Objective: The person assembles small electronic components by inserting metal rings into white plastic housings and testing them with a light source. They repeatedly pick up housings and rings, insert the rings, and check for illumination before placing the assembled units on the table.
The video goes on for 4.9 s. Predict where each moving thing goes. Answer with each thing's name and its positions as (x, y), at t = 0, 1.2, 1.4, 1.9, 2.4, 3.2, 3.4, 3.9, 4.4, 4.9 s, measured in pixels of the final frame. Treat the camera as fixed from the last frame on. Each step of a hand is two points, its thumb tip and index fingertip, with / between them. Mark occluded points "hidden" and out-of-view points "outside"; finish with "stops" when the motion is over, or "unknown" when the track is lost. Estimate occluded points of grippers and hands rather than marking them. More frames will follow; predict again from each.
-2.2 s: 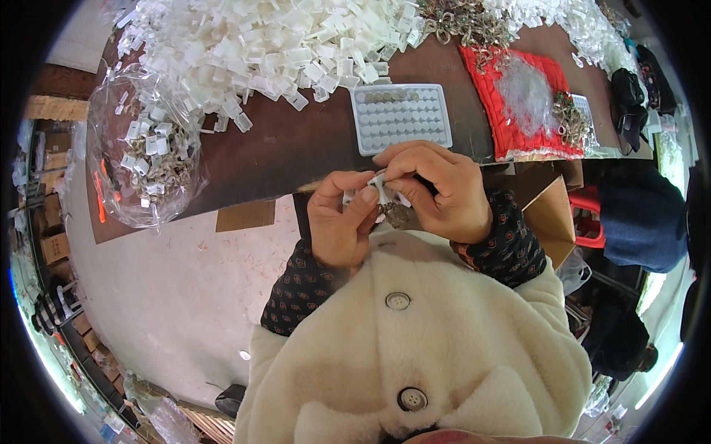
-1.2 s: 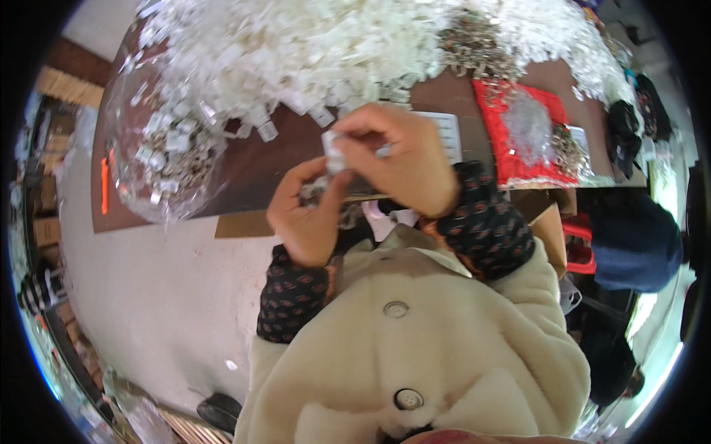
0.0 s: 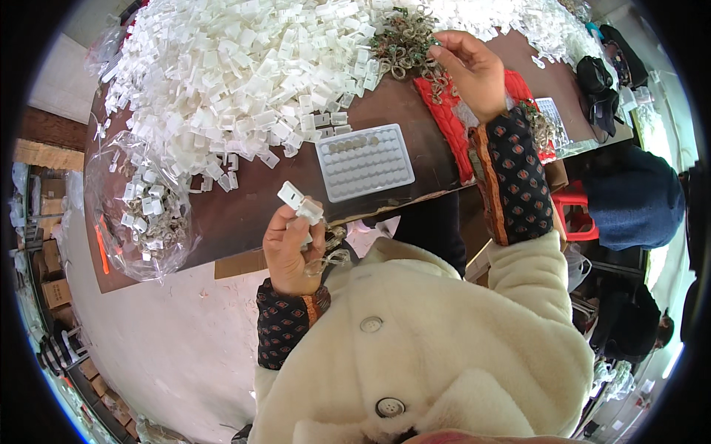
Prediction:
white plastic housing with coiled light wire: (317, 246) (305, 255) (303, 259) (306, 263) (312, 267) (322, 252) (318, 246) (324, 251) (325, 256) (323, 249)
white hinged plastic housing: (301, 203) (292, 220) (288, 223) (293, 227) (290, 217) (315, 204) stops
coiled light wire with circuit board: (429, 52) (325, 241) (324, 244) (339, 237) (339, 242) (345, 233) (343, 229) (345, 233) (344, 243) (345, 232)
left hand: (302, 217)/(303, 198) (308, 236)/(291, 221) (308, 243)/(288, 228) (305, 239)/(284, 235) (283, 235)/(295, 227) (306, 219)/(316, 205) (301, 220)/(310, 203) (306, 219)/(315, 202) (310, 223)/(317, 205) (306, 215)/(318, 201)
right hand: (430, 55)/(429, 38) (330, 239)/(317, 223) (330, 239)/(315, 226) (337, 236)/(328, 222) (322, 237)/(335, 231) (358, 192)/(348, 178) (378, 138)/(370, 126) (346, 206)/(333, 199) (343, 218)/(319, 211) (360, 151)/(354, 140)

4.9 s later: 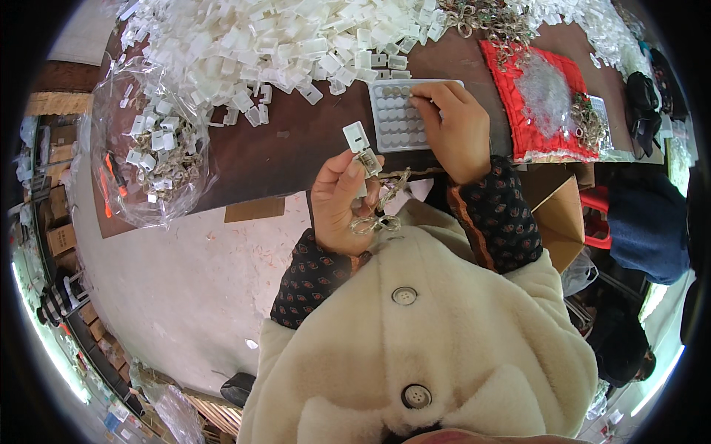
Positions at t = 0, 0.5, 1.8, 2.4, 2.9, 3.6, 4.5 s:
white plastic housing with coiled light wire: (362, 204) (363, 215) (362, 216) (362, 203) (367, 203) (370, 229) (340, 205)
white hinged plastic housing: (361, 148) (366, 155) (360, 176) (364, 169) (374, 167) (389, 194) (370, 188)
coiled light wire with circuit board: (390, 189) (389, 205) (383, 222) (391, 202) (397, 202) (392, 219) (362, 238)
left hand: (348, 162)/(363, 149) (348, 172)/(363, 157) (330, 171)/(367, 159) (342, 164)/(374, 167) (350, 165)/(383, 169) (377, 186)/(381, 176) (351, 184)/(344, 172)
right hand: (417, 102)/(413, 88) (392, 174)/(381, 163) (386, 201)/(373, 179) (519, 117)/(527, 105) (500, 130)/(493, 121) (413, 192)/(395, 180) (407, 173)/(399, 168)

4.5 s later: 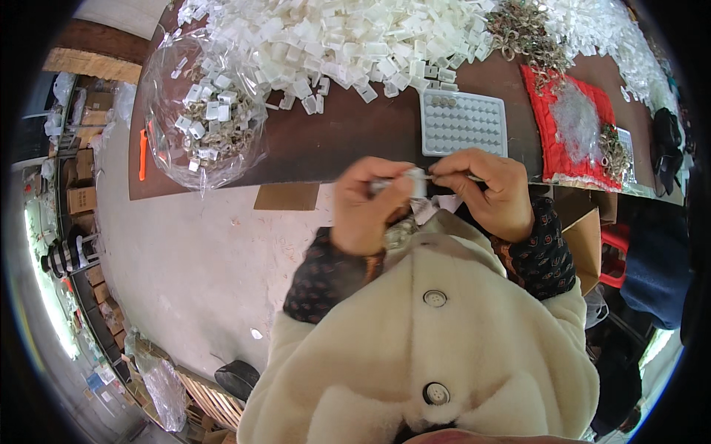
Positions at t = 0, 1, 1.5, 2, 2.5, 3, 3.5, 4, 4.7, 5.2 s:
white hinged plastic housing: hidden (406, 112) (417, 166) (412, 159) (411, 146) (393, 157) (384, 161) (387, 158) (382, 147) (388, 141)
coiled light wire with circuit board: hidden hidden (507, 45) (513, 22) (438, 158) (429, 169) (412, 178) (416, 176) (422, 186) (417, 192)
left hand: (397, 176)/(392, 165) (360, 111)/(377, 110) (405, 166)/(410, 161) (398, 160)/(408, 156) (408, 165)/(413, 141) (402, 175)/(393, 146) (404, 190)/(383, 165) (399, 181)/(378, 170) (378, 169)/(373, 156) (381, 161)/(378, 147)
right hand: (448, 175)/(442, 169) (428, 101)/(427, 90) (510, 39)/(511, 31) (513, 17)/(511, 13) (454, 155)/(445, 141) (442, 172)/(435, 153) (427, 189)/(413, 171) (420, 179)/(420, 157) (416, 185)/(411, 167) (451, 105)/(447, 95)

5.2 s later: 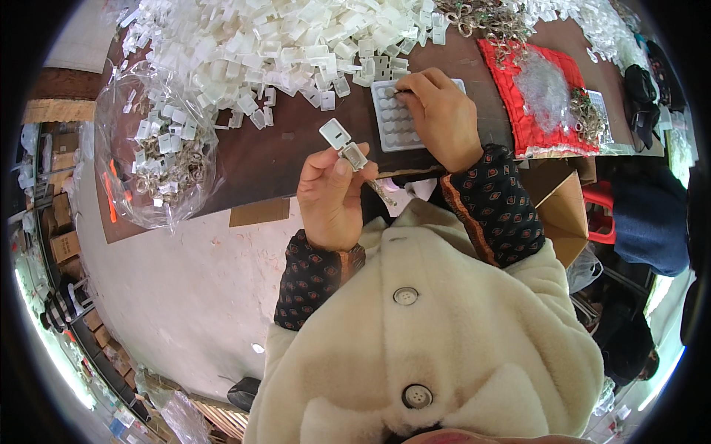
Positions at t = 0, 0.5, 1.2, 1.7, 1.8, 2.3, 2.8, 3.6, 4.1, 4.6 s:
white hinged plastic housing: (343, 144) (351, 143) (356, 138) (346, 142) (347, 143) (348, 151) (372, 182) (387, 175) (398, 174) (422, 181)
coiled light wire with circuit board: (382, 193) (380, 204) (371, 206) (373, 202) (374, 203) (364, 220) (367, 234) (395, 214) (402, 213) (417, 231)
small silver button battery: (384, 94) (384, 94) (384, 94) (385, 93) (372, 114) (350, 171) hidden hidden hidden hidden
left hand: (339, 167)/(334, 153) (349, 171)/(346, 156) (349, 166)/(348, 155) (339, 160)/(338, 150) (340, 162)/(337, 151) (339, 174)/(339, 164) (345, 180)/(365, 164) (365, 170)/(381, 177) (376, 170)/(390, 172) (396, 180)/(402, 164)
right hand: (406, 94)/(401, 84) (388, 170)/(371, 150) (382, 166)/(358, 144) (394, 95)/(389, 82) (388, 120)/(382, 109) (374, 190)/(362, 169) (382, 194)/(375, 183) (494, 133)/(495, 114) (527, 113)/(530, 106) (446, 172)/(446, 161)

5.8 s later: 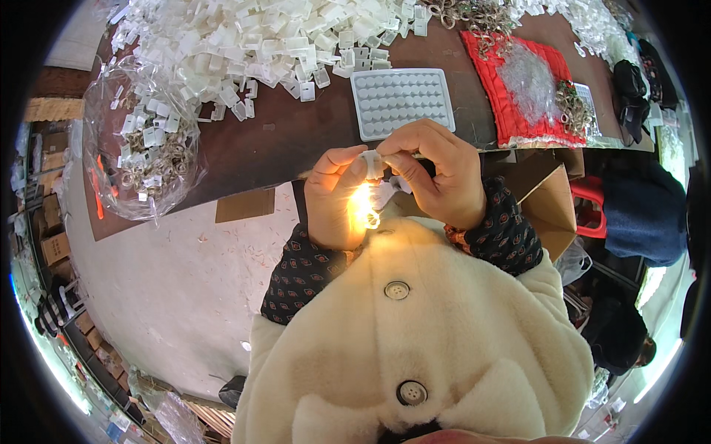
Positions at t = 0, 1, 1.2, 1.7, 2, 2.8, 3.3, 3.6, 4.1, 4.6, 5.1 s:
white hinged plastic housing: (372, 164) (380, 183) (381, 191) (388, 185) (392, 183) (379, 197) (374, 192) (342, 139) (288, 57) (285, 177) (339, 184)
coiled light wire with circuit board: (364, 209) (371, 226) (369, 235) (388, 236) (393, 233) (380, 242) (383, 239) (359, 241) (345, 232) (329, 220) hidden
empty white battery tray: (402, 103) (402, 103) (402, 103) (402, 103) (402, 103) (401, 100) (400, 89) (530, 85) hidden hidden hidden
white hinged plastic housing: hidden hidden hidden hidden hidden hidden hidden hidden hidden (330, 151) (347, 165)
left hand: (357, 164)/(363, 150) (372, 183)/(369, 166) (371, 188)/(370, 172) (368, 183)/(386, 177) (371, 177)/(387, 172) (362, 194)/(377, 178) (358, 186)/(372, 170) (350, 175)/(358, 165) (311, 47)/(300, 38) (305, 150)/(308, 151) (360, 173)/(361, 162)
right hand: (395, 154)/(390, 147) (406, 181)/(405, 176) (408, 187)/(407, 179) (458, 158)/(455, 154) (514, 113)/(515, 100) (433, 143)/(435, 131) (445, 121)/(447, 118) (540, 149)/(546, 146) (551, 223)/(564, 219) (361, 153)/(355, 136) (482, 29)/(497, 11)

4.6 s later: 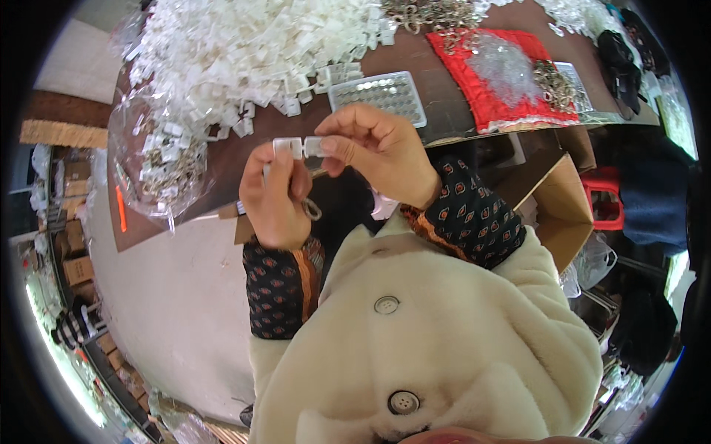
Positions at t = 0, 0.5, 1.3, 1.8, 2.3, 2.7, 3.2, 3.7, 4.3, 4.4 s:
white hinged plastic housing: (270, 172) (322, 180) (318, 182) (325, 183) (321, 175) (326, 174) (321, 181) (314, 188) (310, 198) (308, 197)
white hinged plastic housing: (303, 147) (329, 163) (326, 166) (334, 167) (332, 161) (339, 158) (339, 145) (320, 163) stops
coiled light wire with circuit board: hidden hidden hidden hidden hidden (433, 2) (415, 99) (357, 163) (347, 178) (344, 181)
tangled bunch of coiled light wires: (431, 13) (431, 13) (420, 13) (410, 44) (415, 40) stops
left hand: (284, 148)/(289, 151) (339, 168)/(342, 161) (334, 171)/(337, 166) (345, 176)/(346, 171) (338, 174)/(329, 163) (344, 171)/(339, 160) (340, 156)/(355, 149) (329, 174)/(330, 156) (343, 187)/(322, 177) (341, 189)/(319, 178)
right hand: (326, 143)/(322, 132) (441, 27)/(453, 6) (431, 9)/outside (420, 40)/(411, 20) outside (435, 4)/outside (407, 96)/(397, 70) (373, 161)/(367, 149) (361, 182)/(346, 167) (361, 187)/(342, 171)

